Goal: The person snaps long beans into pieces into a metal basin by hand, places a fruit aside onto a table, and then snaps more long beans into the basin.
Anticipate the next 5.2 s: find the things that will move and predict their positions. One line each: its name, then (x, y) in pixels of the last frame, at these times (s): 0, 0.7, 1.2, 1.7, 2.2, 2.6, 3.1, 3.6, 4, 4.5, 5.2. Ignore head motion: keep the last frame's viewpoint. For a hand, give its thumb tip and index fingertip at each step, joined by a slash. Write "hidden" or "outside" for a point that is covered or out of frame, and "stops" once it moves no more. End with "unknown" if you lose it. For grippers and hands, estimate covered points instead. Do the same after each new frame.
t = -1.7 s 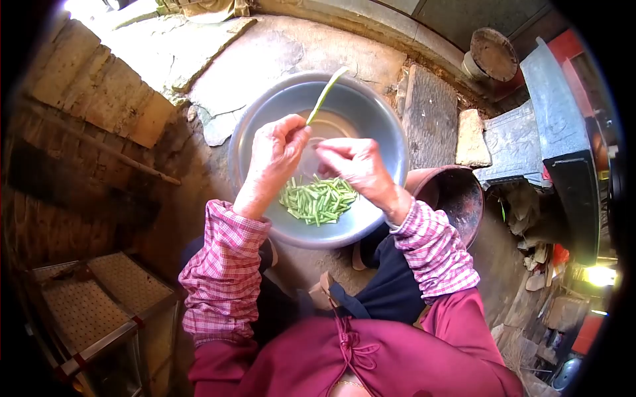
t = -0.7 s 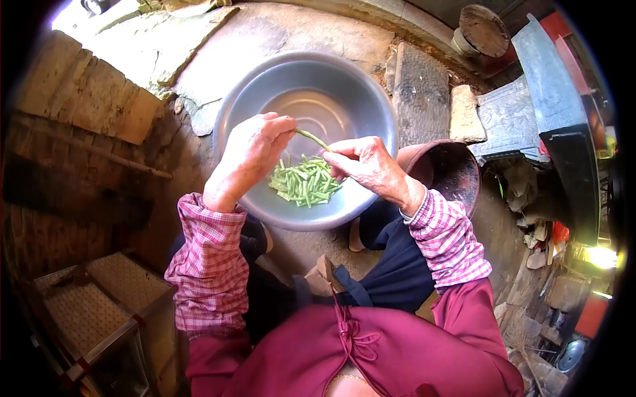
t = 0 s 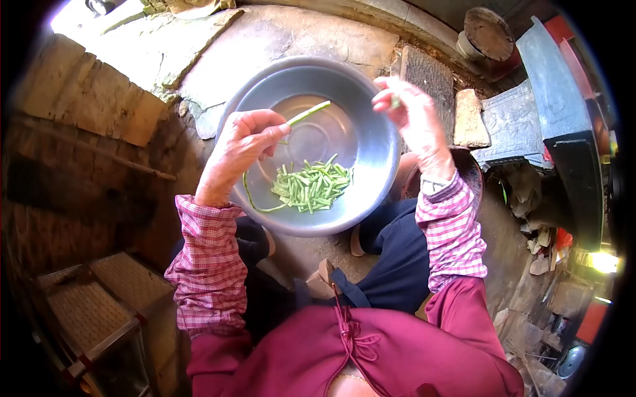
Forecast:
long green bean: (297, 118) (301, 145) (288, 118) (297, 139) (307, 114) (298, 129) (296, 143) (291, 139) (291, 127) (295, 123) (287, 115)
left hand: (287, 128)/(289, 131) (294, 145)/(291, 139) (278, 131)/(279, 130) (283, 145)/(283, 138) (297, 124)/(298, 123) (289, 138)/(291, 134) (289, 148)/(286, 145) (278, 142)/(278, 137) (281, 135)/(280, 136) (284, 135)/(281, 140) (266, 134)/(264, 129)
right hand: (395, 83)/(378, 83) (314, 159)/(310, 170) (405, 78)/(390, 79) (324, 140)/(320, 123) (339, 106)/(332, 111) (339, 121)/(340, 114) (328, 136)/(324, 151) (313, 161)/(301, 170) (335, 132)/(317, 147) (337, 134)/(336, 138) (345, 123)/(335, 135)

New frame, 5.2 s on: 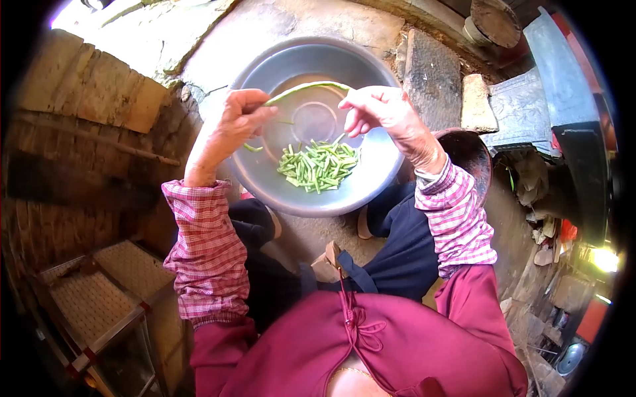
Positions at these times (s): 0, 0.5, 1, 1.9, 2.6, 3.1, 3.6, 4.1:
long green bean: (294, 89) (320, 97) (302, 103) (316, 93) (314, 114) (362, 58) (312, 103) (311, 105)
left hand: (273, 109)/(270, 105) (313, 110)/(312, 124) (282, 121)/(279, 126) (294, 105)/(293, 108) (288, 114)/(284, 114) (284, 104)/(282, 108) (292, 104)/(293, 86) (303, 117)/(301, 116)
right hand: (355, 96)/(344, 109) (386, 62)/(369, 69) (364, 89)/(359, 78) (367, 84)/(349, 96) (334, 121)/(330, 111) (368, 78)/(362, 88) (342, 114)/(339, 106) (365, 91)/(355, 95)

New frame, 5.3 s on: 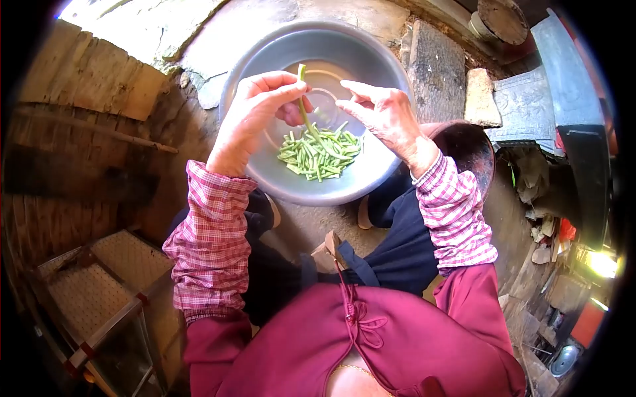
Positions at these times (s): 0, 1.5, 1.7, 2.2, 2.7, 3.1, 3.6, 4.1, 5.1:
long green bean: (306, 117) (314, 123) (314, 115) (362, 90) (345, 95) (339, 95) hidden hidden hidden
left hand: (303, 85)/(312, 91) (304, 80)/(316, 83) (310, 86)/(320, 88) (306, 109)/(312, 110) (346, 117)/(351, 116) (337, 111)/(343, 114) (291, 124)/(286, 129) (243, 96)/(241, 96) (274, 110)/(284, 100)
right hand: (344, 104)/(345, 89) (324, 114)/(321, 130) (316, 126)/(314, 145) (370, 68)/(348, 74) (350, 75)/(334, 76) (348, 78)/(335, 82) (346, 111)/(343, 96) (361, 94)/(359, 77) (365, 78)/(363, 64)

